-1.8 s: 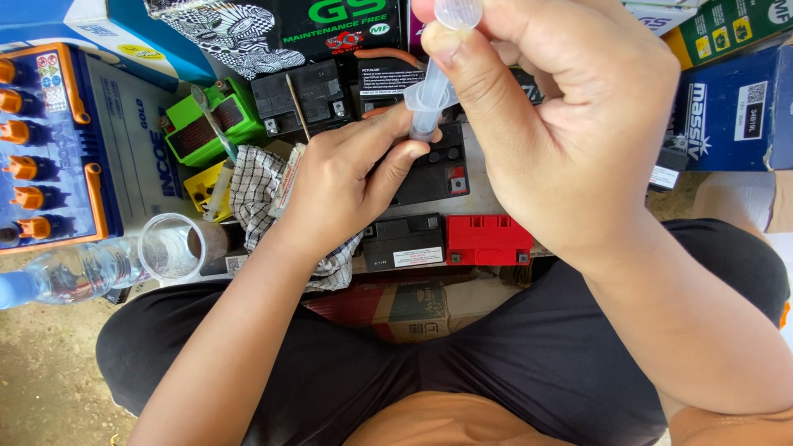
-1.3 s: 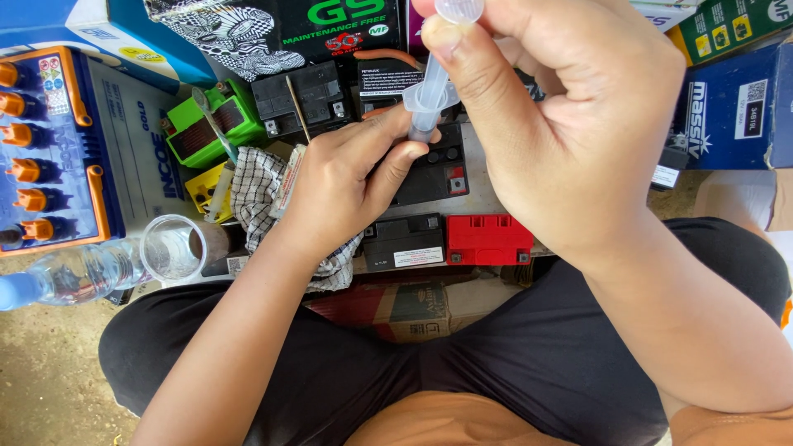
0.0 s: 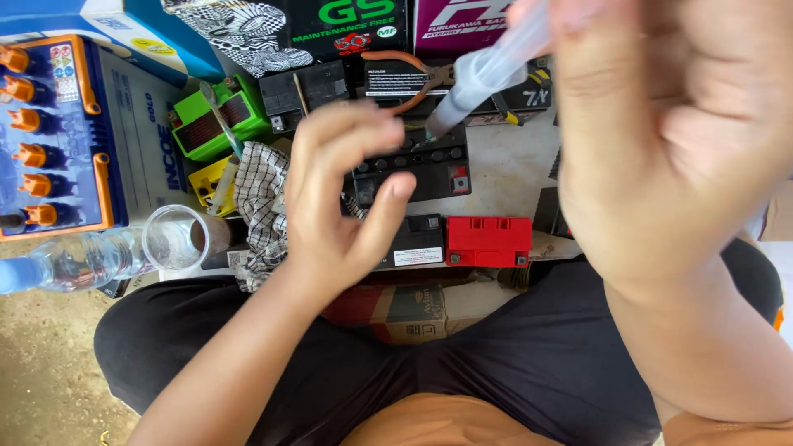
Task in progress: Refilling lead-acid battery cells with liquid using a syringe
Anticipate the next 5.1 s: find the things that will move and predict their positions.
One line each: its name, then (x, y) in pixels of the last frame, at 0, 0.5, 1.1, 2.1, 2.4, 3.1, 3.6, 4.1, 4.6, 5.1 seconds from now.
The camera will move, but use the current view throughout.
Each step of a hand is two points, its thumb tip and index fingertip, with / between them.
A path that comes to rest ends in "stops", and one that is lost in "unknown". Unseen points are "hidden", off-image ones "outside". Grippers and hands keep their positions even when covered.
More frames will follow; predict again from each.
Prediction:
clear plastic syringe with needle: (486, 72) (444, 184) (268, 293) (238, 318) stops
left hand: (414, 174)/(394, 131) (348, 243)/(391, 164) (207, 293)/(243, 269) (205, 303)/(240, 290) (208, 301)/(241, 285) (209, 300)/(244, 287) (210, 304)/(246, 286) (215, 305)/(249, 292) (213, 305)/(246, 293) (207, 305)/(246, 288)
right hand: (674, 82)/(684, 29) (534, 225)/(526, 158) (333, 376)/(274, 250) (239, 392)/(238, 299) (250, 383)/(242, 298) (256, 369)/(243, 298) (253, 364)/(242, 300) (252, 361)/(242, 301) (254, 352)/(241, 299) (269, 379)/(245, 312)

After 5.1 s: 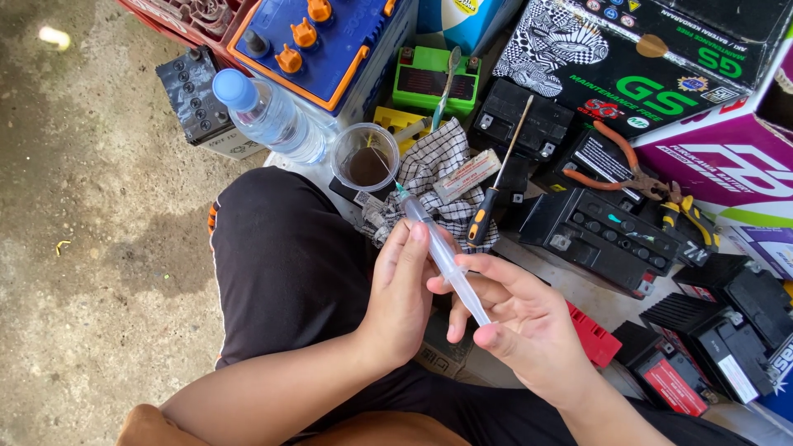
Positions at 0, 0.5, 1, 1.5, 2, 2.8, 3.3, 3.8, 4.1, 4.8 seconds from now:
clear plastic syringe with needle: (445, 259) (443, 260) (439, 261) (436, 261) (433, 261) (433, 258) (429, 252) (473, 227) (492, 226) (641, 196)
left hand: (415, 228)/(447, 239) (415, 230)/(451, 244) (414, 232)/(450, 251) (409, 232)/(447, 251) (408, 237)/(440, 250) (410, 240)/(440, 253) (411, 239)/(441, 252) (440, 258)/(467, 259) (454, 268)/(473, 291) (522, 334)/(513, 337)
right hand: (478, 337)/(461, 262) (468, 337)/(458, 264) (459, 340)/(455, 267) (456, 340)/(450, 272) (460, 334)/(451, 273) (461, 318)/(453, 272) (454, 308)/(452, 273) (502, 276)/(497, 237) (527, 275)/(521, 234) (661, 254)/(663, 203)

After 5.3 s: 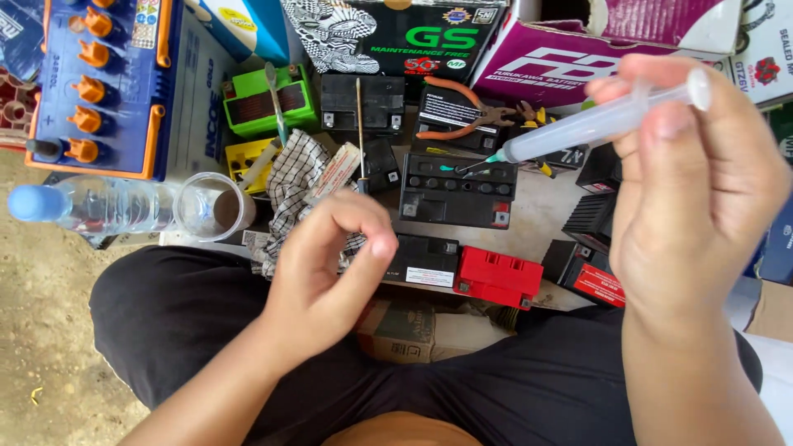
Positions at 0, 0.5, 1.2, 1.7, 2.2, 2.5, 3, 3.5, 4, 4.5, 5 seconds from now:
clear plastic syringe with needle: (592, 125) (569, 133) (507, 165) (490, 160) (529, 146) (543, 139) (535, 140) stops
left hand: (388, 245)/(384, 245) (422, 137)/(421, 128) (459, 180)/(484, 143) (472, 191)/(485, 160) (496, 183)/(522, 144) (511, 175)/(545, 137) (502, 178)/(532, 147) (508, 179)/(530, 144) (509, 179)/(530, 137) (506, 180)/(529, 142) (508, 181)/(527, 145)
right hand: (657, 110)/(645, 62) (614, 110)/(591, 82) (514, 168)/(496, 125) (484, 168)/(479, 127) (539, 136)/(539, 109) (557, 122)/(547, 96) (542, 125)/(548, 91) (549, 121)/(554, 90) (545, 113)/(555, 86) (549, 113)/(557, 87) (551, 111)/(562, 88)

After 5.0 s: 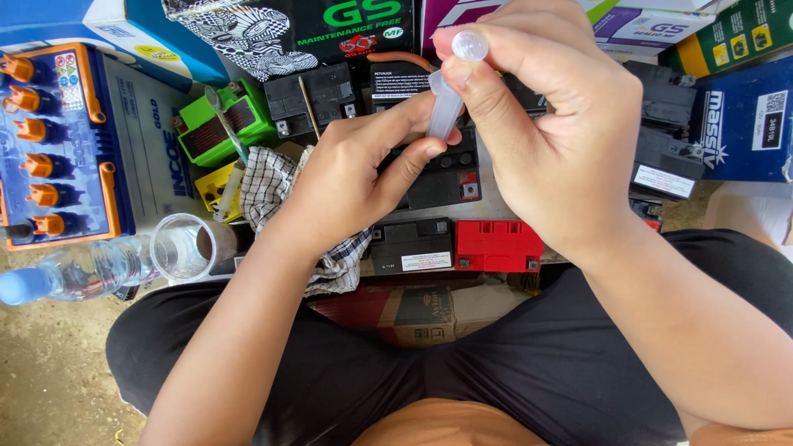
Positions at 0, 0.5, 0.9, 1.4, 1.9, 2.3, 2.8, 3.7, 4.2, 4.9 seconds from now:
clear plastic syringe with needle: (449, 95) (449, 95) (458, 91) (457, 93) (456, 93) (460, 90) (463, 92) (500, 71) (453, 187) (291, 295)
left hand: (441, 149)/(450, 106) (439, 149)/(448, 105) (438, 151)/(446, 103) (438, 153)/(451, 105) (435, 151)/(447, 102) (437, 150)/(447, 105) (436, 155)/(450, 110) (436, 148)/(431, 66) (394, 240)/(442, 194) (241, 298)/(272, 271)
right hand: (447, 65)/(448, 36) (450, 66)/(452, 35) (468, 52)/(464, 24) (469, 60)/(468, 29) (470, 57)/(475, 24) (473, 53)/(476, 21) (480, 46)/(483, 15) (529, 42)/outside (557, 208)/(551, 123) (306, 362)/(292, 264)

